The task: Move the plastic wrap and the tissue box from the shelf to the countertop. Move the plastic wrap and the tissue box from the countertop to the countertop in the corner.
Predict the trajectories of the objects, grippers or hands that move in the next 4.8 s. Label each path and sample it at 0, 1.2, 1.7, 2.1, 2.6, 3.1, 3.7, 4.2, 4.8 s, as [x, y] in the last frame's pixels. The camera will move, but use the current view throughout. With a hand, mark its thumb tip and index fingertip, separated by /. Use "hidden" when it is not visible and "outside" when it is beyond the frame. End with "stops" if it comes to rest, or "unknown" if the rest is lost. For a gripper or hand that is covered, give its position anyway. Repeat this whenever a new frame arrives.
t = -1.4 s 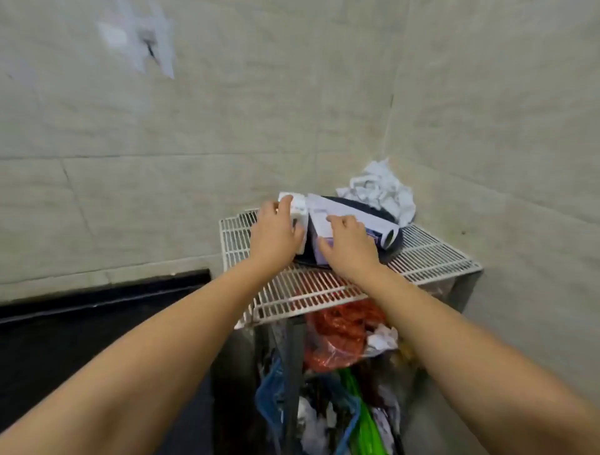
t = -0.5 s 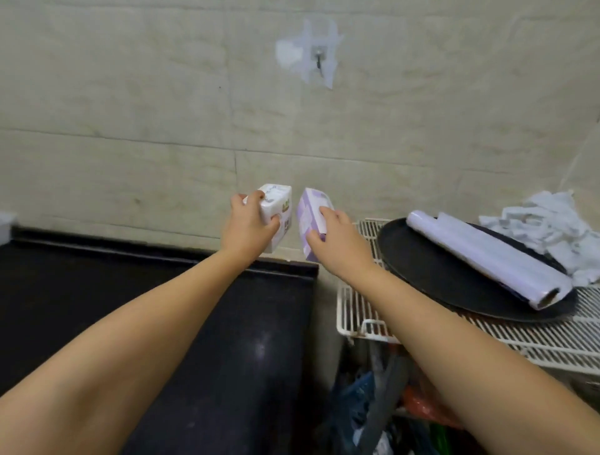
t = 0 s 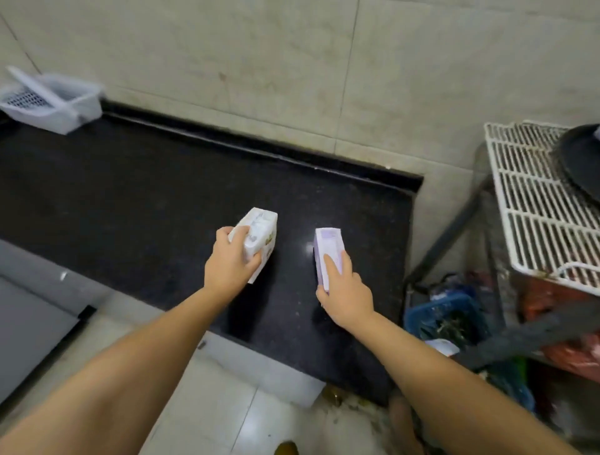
white rectangular tissue pack: [257, 240] hidden [241, 247] [241, 247] [241, 247] [241, 247] [241, 247] [241, 247] hidden
purple and white cardboard box: [328, 255] [353, 246] [353, 246] [353, 246] [353, 246] [332, 269] [142, 295] outside outside
thick roll of plastic wrap: hidden outside outside outside [475, 120] [417, 247] [234, 220] outside outside
printed paper wrapper: hidden outside outside outside [480, 119] [418, 247] [234, 221] outside outside
left hand: [260, 253]/[247, 228] outside outside outside [369, 235]/[349, 222] [342, 267]/[319, 238] [146, 283]/[94, 256] outside outside
right hand: [319, 285]/[326, 254] outside outside outside [445, 126]/[456, 155] [404, 246]/[410, 265] [228, 218]/[233, 234] outside outside/[20, 198]

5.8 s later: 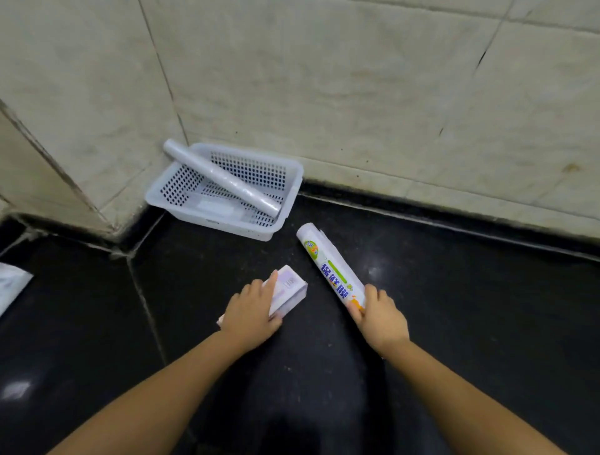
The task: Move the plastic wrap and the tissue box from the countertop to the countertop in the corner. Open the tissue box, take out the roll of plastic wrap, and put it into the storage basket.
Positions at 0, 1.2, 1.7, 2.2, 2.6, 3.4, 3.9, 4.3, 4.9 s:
purple and white cardboard box: [274, 296] [325, 250] [337, 248] [351, 254] [342, 230] [271, 252] [255, 317] stops
thick roll of plastic wrap: [337, 276] [362, 307] [362, 307] [362, 307] [362, 307] [362, 307] [362, 307] [362, 307] [355, 292]
printed paper wrapper: [337, 276] [356, 314] stops
short roll of clear plastic bags: hidden hidden hidden [376, 253] [364, 222] [350, 239] [318, 247] [261, 231] [214, 206]
left hand: [281, 311]/[272, 270] [355, 271]/[365, 227] [347, 271]/[361, 223] [351, 273]/[366, 223] [348, 250]/[349, 200] [304, 262]/[299, 221] [291, 249]/[284, 227] [237, 217]/[237, 212] [208, 229]/[199, 211]
right hand: [349, 300]/[365, 293] [372, 254]/[358, 235] [371, 257]/[375, 203] [399, 211]/[402, 214] [388, 260]/[371, 252] [383, 240]/[387, 251] [346, 260]/[348, 265] [275, 234]/[271, 237] [216, 207]/[224, 198]

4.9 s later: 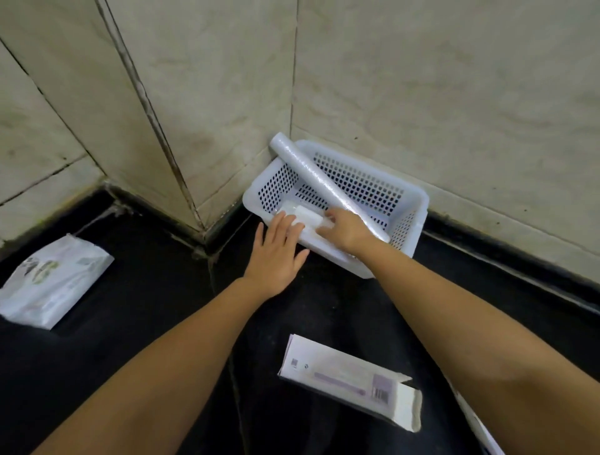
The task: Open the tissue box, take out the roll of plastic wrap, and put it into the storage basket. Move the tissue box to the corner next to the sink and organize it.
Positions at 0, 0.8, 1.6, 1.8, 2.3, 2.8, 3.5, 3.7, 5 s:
thick roll of plastic wrap: [488, 392] [476, 360] [314, 177] [317, 186] [322, 193] stops
printed paper wrapper: [476, 422] [463, 404] [454, 382] stops
left hand: [304, 251]/[296, 226] [426, 373]/[428, 371] [313, 231]/[303, 242] [311, 231]/[301, 243] [312, 230]/[304, 239] outside/[588, 317] outside outside outside
right hand: [317, 227]/[325, 214] [469, 384]/[479, 358] [327, 209]/[335, 182] [334, 216]/[342, 189] [387, 213]/[398, 186] outside outside outside outside/[437, 442]

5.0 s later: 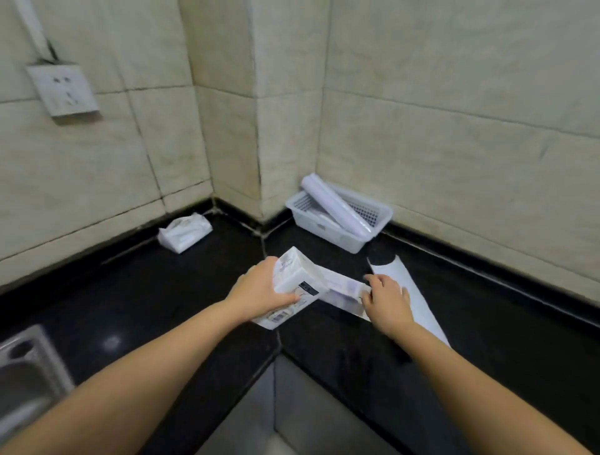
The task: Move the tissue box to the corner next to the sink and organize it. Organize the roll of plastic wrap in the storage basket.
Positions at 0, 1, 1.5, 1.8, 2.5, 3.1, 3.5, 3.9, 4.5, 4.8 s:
white rectangular tissue pack: [292, 286] [186, 286] [183, 285] [182, 300] [202, 292] [199, 231] [193, 230] stops
crumpled soft tissue pack: [185, 232] [186, 231] [175, 232] [184, 268] [193, 268] [187, 214] stops
left hand: [301, 296]/[284, 274] [182, 300]/[183, 271] [159, 276]/[137, 274] [151, 269]/[153, 268] [161, 268]/[177, 272] [162, 208]/[174, 212] [169, 211]/[171, 218] [265, 215]/[273, 217] [314, 216]/[309, 224] [316, 214]/[311, 222]
right hand: [366, 291]/[366, 276] [190, 236]/[180, 223] [174, 223]/[180, 229] [165, 270]/[164, 269] [214, 262]/[212, 261] [208, 210]/[208, 216] [220, 205]/[223, 207] [300, 214]/[292, 217] [332, 223]/[328, 224] [328, 227]/[332, 228]

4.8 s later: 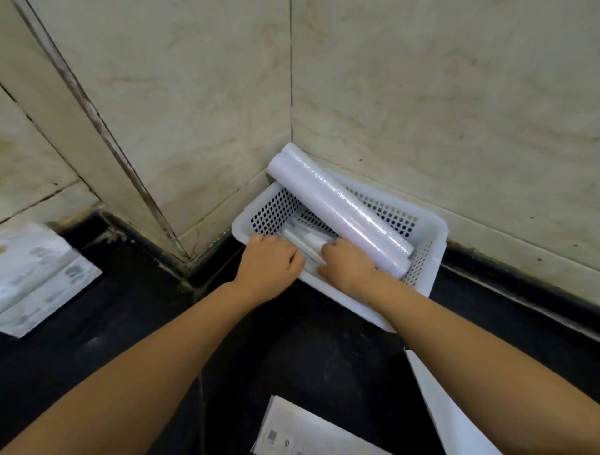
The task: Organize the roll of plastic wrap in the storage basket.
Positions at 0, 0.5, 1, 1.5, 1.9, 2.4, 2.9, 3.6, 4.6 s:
thick roll of plastic wrap: [337, 219] [337, 219] [337, 219] [337, 219] [337, 219] [337, 219] [337, 219] [322, 198] [335, 185]
short roll of clear plastic bags: [307, 242] [310, 255] [303, 257] [364, 217] [346, 221] [307, 220] [305, 241] [314, 257] [314, 257]
thin roll of plastic wrap: [349, 200] [349, 200] [349, 200] [349, 200] [349, 200] [349, 200] [349, 200] [349, 200] [330, 213]
left hand: [295, 249]/[286, 267] [298, 225]/[302, 224] [294, 224]/[317, 225] [310, 241]/[318, 243] [304, 251]/[326, 242] [292, 255]/[289, 249] [301, 246]/[318, 221] [305, 208]/[301, 214] [313, 230]/[343, 207]
right hand: [322, 261]/[328, 256] [318, 257]/[320, 237] [315, 271]/[320, 256] [377, 224]/[374, 223] [361, 229]/[360, 225] [319, 235]/[318, 228] [315, 256]/[317, 257] [337, 232]/[347, 199] [353, 212]/[359, 190]

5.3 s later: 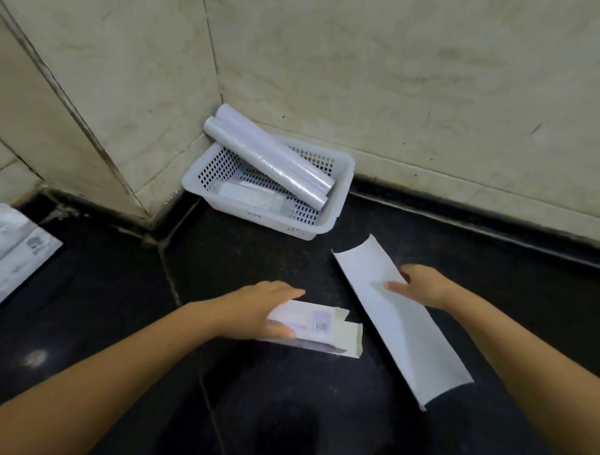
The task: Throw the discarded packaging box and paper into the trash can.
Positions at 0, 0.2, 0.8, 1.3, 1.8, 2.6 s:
purple and white cardboard box: [305, 326] [294, 327] [502, 303] hidden hidden hidden
printed paper wrapper: [401, 321] [395, 347] outside hidden hidden hidden
left hand: [292, 334]/[302, 289] [296, 346]/[291, 303] [531, 321]/[485, 280] unknown
right hand: [382, 284]/[398, 281] [403, 319]/[399, 310] outside unknown

